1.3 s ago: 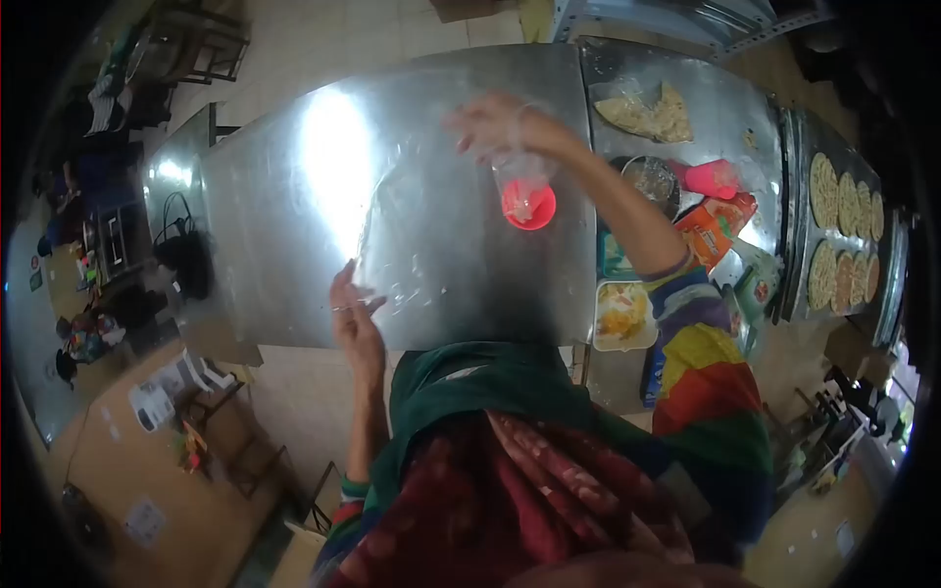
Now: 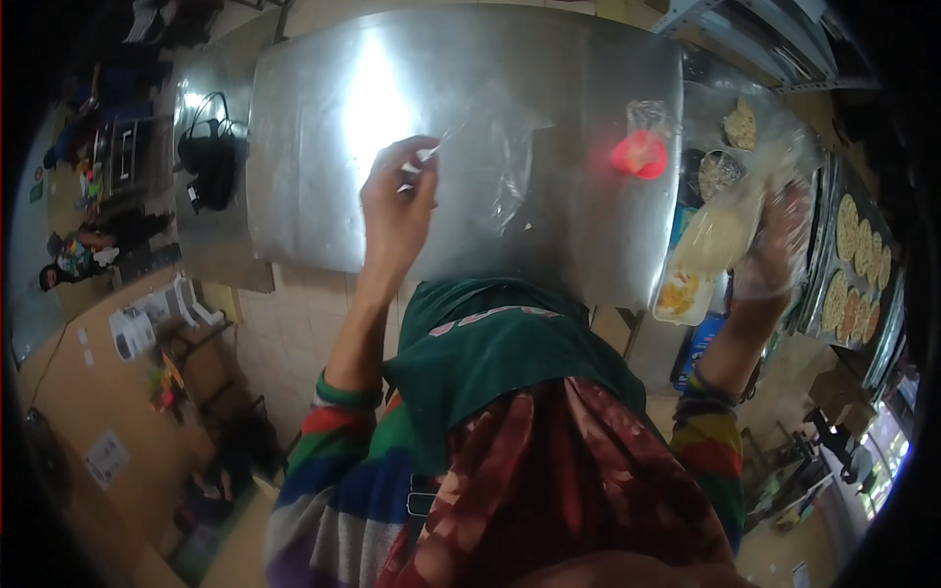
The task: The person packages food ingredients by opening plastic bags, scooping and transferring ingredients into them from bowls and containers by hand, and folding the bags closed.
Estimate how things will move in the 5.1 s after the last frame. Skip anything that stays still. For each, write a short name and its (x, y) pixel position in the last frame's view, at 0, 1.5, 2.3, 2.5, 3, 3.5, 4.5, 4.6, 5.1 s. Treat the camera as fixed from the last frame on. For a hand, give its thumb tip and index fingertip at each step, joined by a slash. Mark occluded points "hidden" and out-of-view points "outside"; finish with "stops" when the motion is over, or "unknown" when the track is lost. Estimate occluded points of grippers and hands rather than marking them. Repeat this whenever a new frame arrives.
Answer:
clear plastic bag: (490, 159) (477, 297) (447, 290) (448, 287) (446, 269) (445, 271) (462, 273) (461, 271) (452, 262)
crumpled clear plastic cheese wrapper: (731, 218) (461, 215) (467, 216) (471, 222) (478, 239) (460, 238) (462, 244) (462, 242) (447, 234)
left hand: (435, 162)/(434, 146) (455, 264)/(442, 236) (441, 261)/(457, 261) (438, 258)/(456, 261) (438, 243)/(452, 253) (417, 242)/(437, 231) (424, 252)/(433, 248) (419, 255)/(426, 247) (407, 233)/(417, 223)
right hand: (751, 198)/(766, 166) (469, 260)/(463, 259) (489, 275)/(500, 246) (498, 277)/(498, 264) (477, 296)/(479, 275) (484, 293)/(491, 283) (504, 303)/(509, 290) (506, 287)/(511, 276) (502, 286)/(507, 271)

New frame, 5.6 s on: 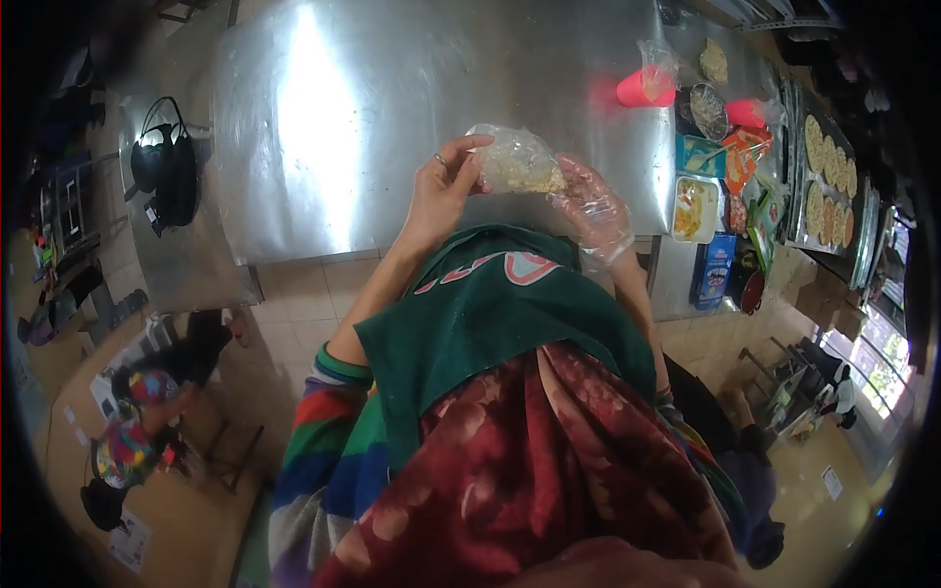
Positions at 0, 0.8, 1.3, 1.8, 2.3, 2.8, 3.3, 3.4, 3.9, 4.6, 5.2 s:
clear plastic bag: (516, 163) (508, 157) (491, 151) (492, 151) (504, 150) (509, 162) (450, 160) (441, 163) (442, 136) (481, 160) (608, 168)
crumpled clear plastic cheese wrapper: hidden hidden (511, 147) (540, 122) (603, 135) (600, 146) stops
left hand: (479, 156)/(490, 142) (464, 154)/(466, 138) (456, 149)/(455, 131) (453, 143)/(454, 124) (453, 141)/(455, 125) (467, 166)/(464, 139) (414, 139)/(465, 134) (409, 137)/(444, 127) (452, 129)/(463, 132) (498, 173)/(511, 190) (603, 199)/(608, 189)
right hand: (562, 194)/(558, 169) (561, 179)/(565, 139) (544, 159)/(538, 141) (582, 142)/(577, 126) (655, 161)/(642, 148) (502, 182)/(503, 141) (474, 230)/(463, 210) (503, 237)/(484, 225) (465, 205)/(486, 137) (566, 207)/(537, 197) (597, 175)/(593, 168)

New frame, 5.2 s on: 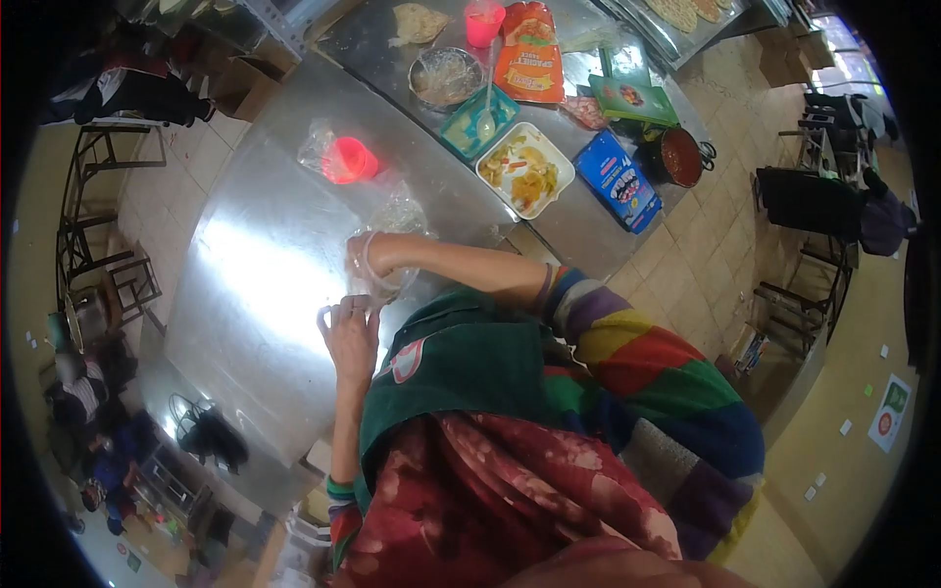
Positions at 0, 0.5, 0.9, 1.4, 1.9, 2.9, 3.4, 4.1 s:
clear plastic bag: (365, 279) (365, 270) (351, 264) (371, 320) (383, 307) (407, 291) (399, 291) (399, 284)
left hand: (373, 314)/(369, 304) (359, 290)/(370, 291) (367, 285)/(378, 274) (378, 330)/(379, 315) (385, 323)/(372, 310) (385, 285)/(374, 288) (383, 285)/(374, 278) (385, 290)/(383, 294)
right hand: (366, 289)/(366, 280) (372, 287)/(362, 281) (385, 291)/(368, 283) (381, 317)/(358, 319) (380, 317)/(379, 299) (390, 287)/(387, 273) (399, 286)/(395, 271) (409, 284)/(400, 277)

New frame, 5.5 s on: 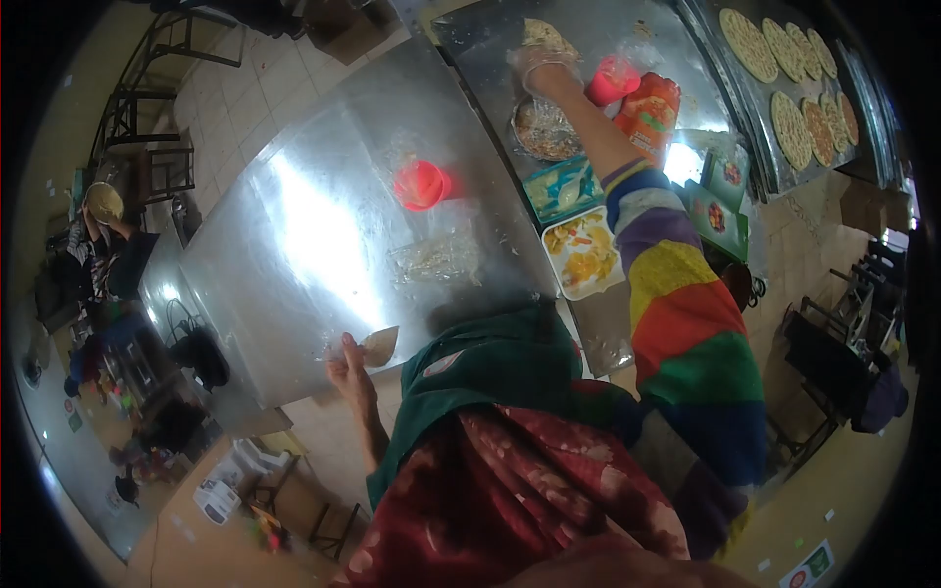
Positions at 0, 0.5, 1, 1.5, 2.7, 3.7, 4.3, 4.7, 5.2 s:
clear plastic bag: (370, 347) (413, 311) (413, 346) (394, 373) (354, 455) (306, 497) (187, 399) (221, 242) hidden
crumpled clear plastic cheese wrapper: (435, 259) (435, 259) (435, 259) (428, 263) (342, 329) (243, 412) (308, 326) (369, 312) (214, 259)
slice of flatbread pizza: (545, 40) (517, 114) (447, 293) (413, 332) (338, 446) (300, 494) (177, 392) (219, 235) hidden
left hand: (345, 338)/(349, 341) (424, 298)/(394, 259) (440, 339)/(432, 323) (400, 352)/(403, 343) (337, 444)/(349, 442) (294, 490)/(302, 487) (183, 397)/(186, 387) (229, 258)/(219, 231) (208, 371)/(209, 364)
right hand: (524, 67)/(522, 56) (527, 167)/(502, 148) (432, 355)/(419, 334) (446, 301)/(436, 265) (320, 375)/(316, 364) (221, 439)/(221, 430) (279, 368)/(287, 355) (339, 349)/(347, 342) (193, 310)/(193, 297)

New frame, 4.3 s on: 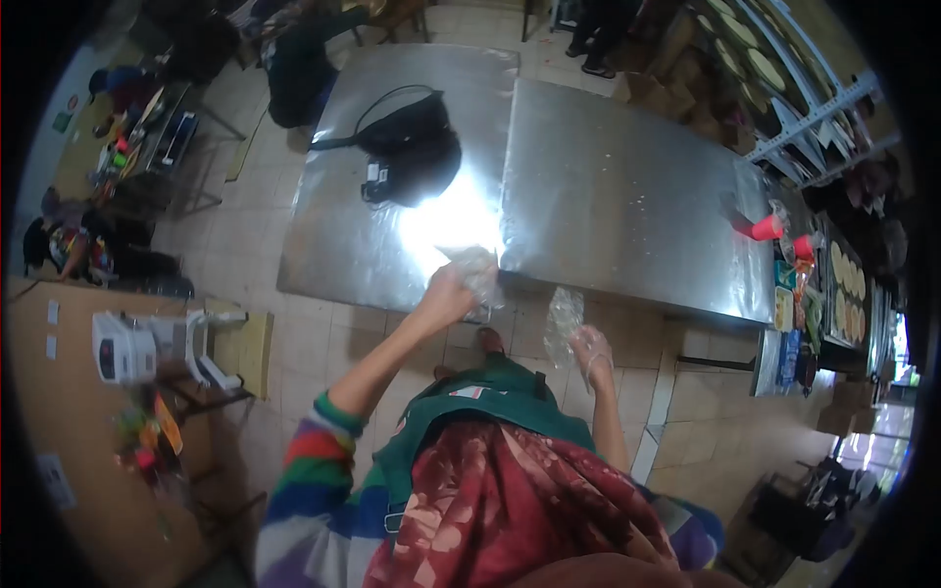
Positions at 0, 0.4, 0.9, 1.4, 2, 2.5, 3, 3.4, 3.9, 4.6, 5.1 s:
clear plastic bag: (476, 279) (639, 221) hidden hidden hidden hidden hidden hidden hidden hidden hidden
crumpled clear plastic cheese wrapper: (563, 325) (599, 348) (584, 216) hidden hidden hidden hidden hidden hidden hidden hidden
slice of flatbread pizza: (462, 257) (619, 208) hidden hidden hidden hidden hidden hidden hidden hidden hidden
left hand: (492, 273)/(490, 267) (642, 238)/(644, 214) (370, 267)/(372, 261) (264, 422)/(271, 423) (239, 418)/(243, 420) (193, 371)/(198, 374) (161, 277)/(167, 280) (172, 268)/(173, 272) (163, 174)/(165, 176) (178, 154)/(180, 156) (185, 129)/(186, 130)
right hand: (571, 340)/(579, 335) (598, 360)/(605, 358) (531, 216)/(538, 207) (241, 294)/(243, 288) (184, 291)/(185, 293) (219, 269)/(221, 272) (216, 216)/(215, 217) (181, 156)/(183, 157) (217, 132)/(220, 136) (208, 70)/(209, 78) (207, 82)/(209, 86)

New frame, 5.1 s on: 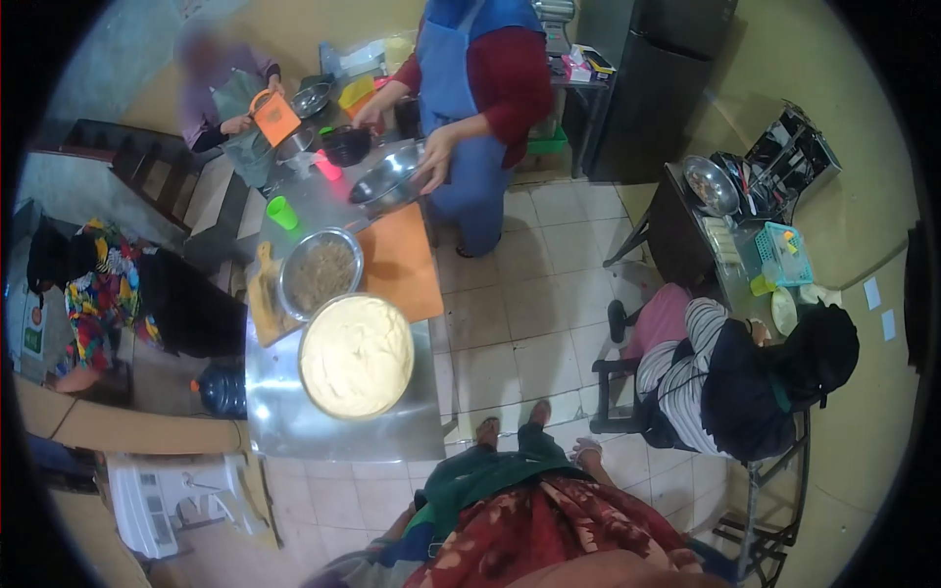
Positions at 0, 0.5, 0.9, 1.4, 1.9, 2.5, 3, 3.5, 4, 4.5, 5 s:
left hand: (430, 495)/(430, 497) (480, 440)/(479, 445) (490, 372)/(488, 379) (500, 228)/(493, 239) (531, 229)/(536, 247) (529, 237)/(529, 253) (454, 265)/(468, 269) (394, 200)/(392, 199) (328, 98)/(323, 80) (336, 60)/(330, 52) (395, 128)/(394, 128)
right hand: (575, 434)/(566, 439) (591, 338)/(580, 352) (595, 288)/(584, 300) (600, 261)/(593, 263) (582, 171)/(578, 177) (556, 196)/(548, 196) (514, 207)/(516, 215) (517, 208)/(525, 222) (522, 201)/(522, 209) (421, 100)/(412, 117) (502, 189)/(502, 196)

